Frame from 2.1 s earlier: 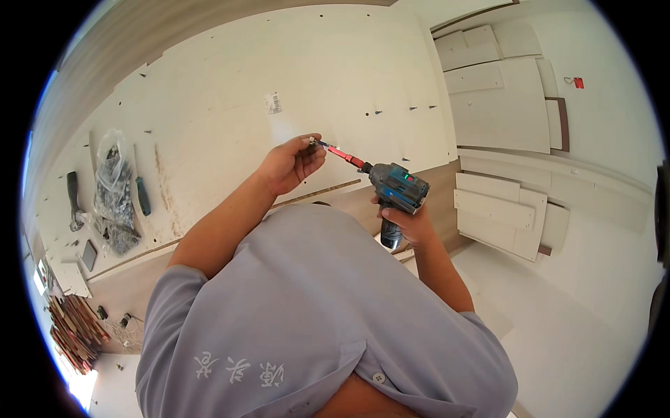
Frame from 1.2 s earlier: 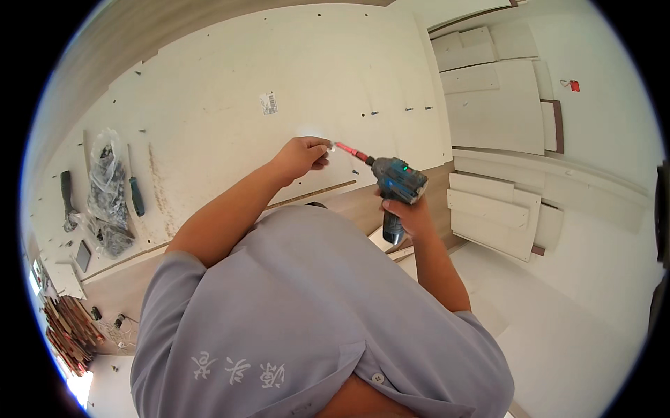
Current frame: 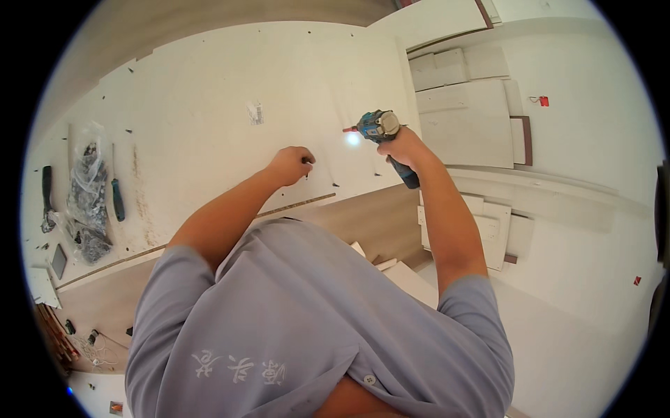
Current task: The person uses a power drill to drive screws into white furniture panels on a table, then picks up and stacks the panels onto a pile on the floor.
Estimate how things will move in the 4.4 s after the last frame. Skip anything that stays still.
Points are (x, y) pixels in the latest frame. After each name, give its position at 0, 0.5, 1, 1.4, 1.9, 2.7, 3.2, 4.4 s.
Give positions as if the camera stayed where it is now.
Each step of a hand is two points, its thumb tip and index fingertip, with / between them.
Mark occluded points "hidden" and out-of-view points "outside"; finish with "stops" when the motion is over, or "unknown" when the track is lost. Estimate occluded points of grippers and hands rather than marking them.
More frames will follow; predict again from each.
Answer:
blue cordless drill with red bit: (379, 129) (352, 169) (342, 161) (357, 68) (338, 11) (348, 12) (326, 113) (391, 25)
black connector screw: (307, 160) (271, 151) (279, 154) (314, 57) (310, 33) stops
black connector screw: hidden hidden hidden hidden (228, 147) (227, 145) (247, 147) (354, 33)
left hand: (307, 167)/(310, 161) (259, 148)/(262, 141) (275, 151)/(280, 151) (233, 142)/(233, 151) (237, 143)/(234, 155) (236, 145)/(234, 154) (251, 152)/(249, 149) unknown
right hand: (383, 150)/(385, 148) (347, 195)/(339, 170) (342, 184)/(333, 168) (343, 82)/(345, 81) (342, 29)/(343, 28) (342, 28)/(344, 28) (330, 138)/(321, 129) (381, 36)/(385, 39)

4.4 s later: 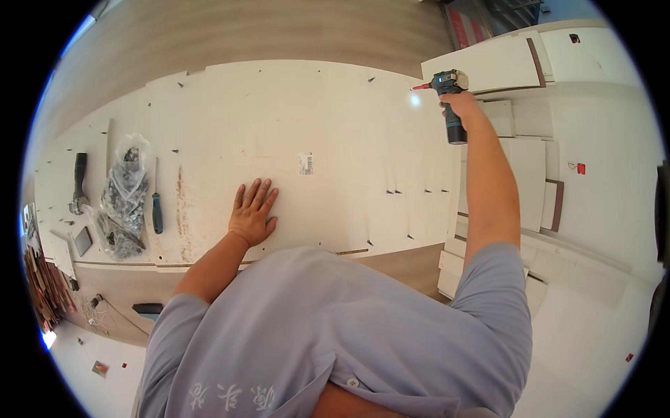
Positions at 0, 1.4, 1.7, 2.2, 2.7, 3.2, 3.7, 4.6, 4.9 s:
blue cordless drill with red bit: (450, 87) (442, 77) (414, 71) (400, 70) (393, 111) (344, 202) (344, 203) (317, 223) (321, 222)
green-handled screwdriver: (157, 208) (157, 208) (157, 208) (157, 208) (157, 208) (157, 208) (160, 202) (99, 201) (92, 211)
right hand: (439, 97)/(441, 100) (440, 89)/(441, 90) (410, 85)/(413, 88) (397, 86)/(402, 87) (392, 123)/(392, 120) (343, 201)/(341, 200) (343, 202)/(348, 199) (316, 231)/(327, 227) (317, 231)/(334, 224)

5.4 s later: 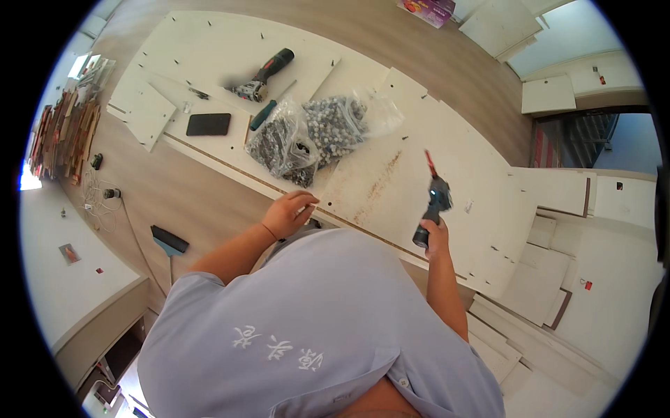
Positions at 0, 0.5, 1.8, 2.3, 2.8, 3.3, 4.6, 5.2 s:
blue cordless drill with red bit: (438, 198) (318, 112) (333, 141) stops
white grooved panel with connector screws: (457, 202) (457, 202) (457, 202) (463, 219) (475, 244) (467, 240) (452, 256) (447, 262)
left hand: (311, 210)/(316, 203) (280, 215)/(283, 211) (326, 205)/(321, 175) (350, 251)/(342, 227) (395, 269)/(401, 256) (421, 285)/(439, 273) (382, 185)/(383, 167) (386, 237)/(391, 208)
right hand: (422, 222)/(424, 216) (315, 140)/(329, 126) (403, 310)/(403, 308) (452, 280)/(462, 274) (437, 298)/(442, 297) (382, 350)/(376, 348) (362, 332)/(357, 329) (427, 324)/(418, 327)

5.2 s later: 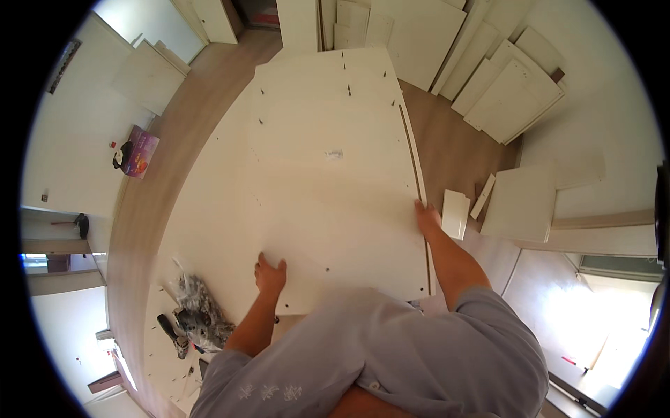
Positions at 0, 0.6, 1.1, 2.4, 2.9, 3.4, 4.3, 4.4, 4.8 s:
white grooved panel with connector screws: (335, 176) (355, 180) (357, 178) (316, 149) (413, 138) (408, 125) (438, 144) (432, 138) (399, 108)
left hand: (284, 263)/(259, 254) (302, 264)/(300, 273) (301, 256)/(291, 267) (248, 267)/(237, 273) (272, 195)/(292, 176) (266, 186)/(302, 161) (372, 180)/(399, 193) (376, 183)/(403, 197) (388, 230)/(410, 250)
right hand: (416, 200)/(425, 206) (437, 164)/(437, 175) (435, 159)/(437, 172) (496, 105)/(472, 104) (599, 105)/(580, 114) unknown

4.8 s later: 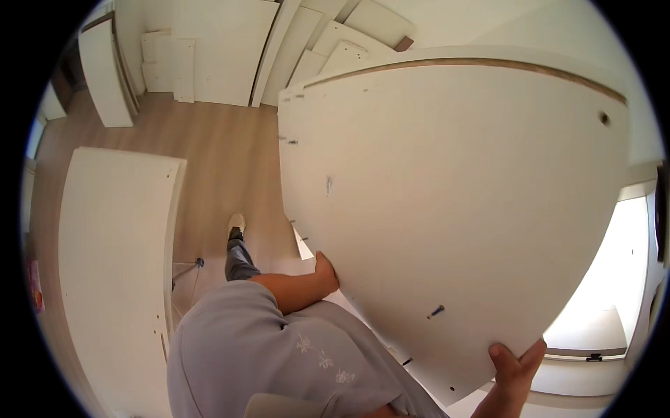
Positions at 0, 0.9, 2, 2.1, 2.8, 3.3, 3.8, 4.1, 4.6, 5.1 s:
white grooved panel with connector screws: (393, 199) (303, 61) (303, 88) (303, 90) (266, 64) (259, 7) (341, 21) (421, 116) (378, 96) (339, 78)
left hand: (325, 245)/(348, 250) (208, 225)/(212, 240) (296, 320)/(263, 317) (291, 327)/(259, 326) (143, 316)/(115, 321) (116, 258)/(103, 253) unknown
right hand: (498, 346)/(512, 317) (422, 65)/(419, 62) (393, 66)/(385, 58) (392, 66)/(384, 57) (353, 41)/(345, 31) outside (436, 32)/(440, 18) (462, 123)/(470, 106) (419, 107)/(433, 95) (412, 78)/(420, 67)

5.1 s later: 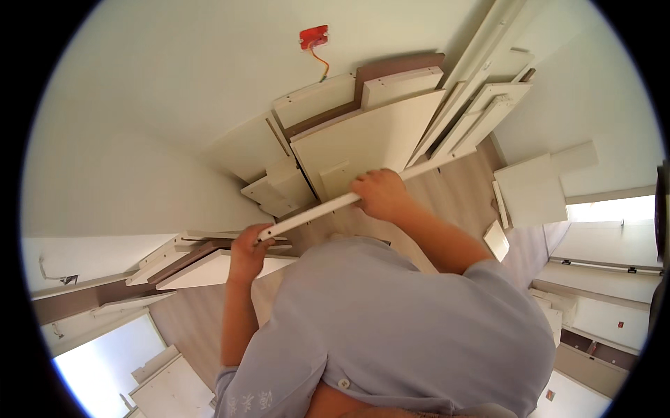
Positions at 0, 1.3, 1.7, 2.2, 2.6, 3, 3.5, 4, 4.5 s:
white grooved panel with connector screws: (351, 201) (365, 178) (373, 183) (372, 182) (395, 175) (395, 179) stops
thin white backing board: (364, 146) (364, 146) (393, 127) (420, 115) (437, 108) stops
wide white panel with drilled holes: hidden hidden hidden (373, 124) (365, 131) (369, 128) (413, 122) stops
narrow white panel with paired holes: (401, 88) (401, 88) (401, 88) (401, 88) (401, 88) (401, 88) (401, 88) (398, 101) (413, 125)
left hand: (271, 239)/(269, 224) (326, 153)/(319, 142) (341, 143)/(327, 125) (354, 163)/(342, 164) (389, 167)/(374, 172) (390, 170)/(378, 171) (391, 172)/(378, 171) stops
right hand: (358, 205)/(359, 194) (434, 139)/(435, 131) (445, 138)/(440, 133) (436, 107)/(432, 103) (421, 109)/(409, 103) (421, 112)/(409, 105) (429, 99)/(423, 93) (422, 101)/(413, 80) (444, 128)/(438, 114)

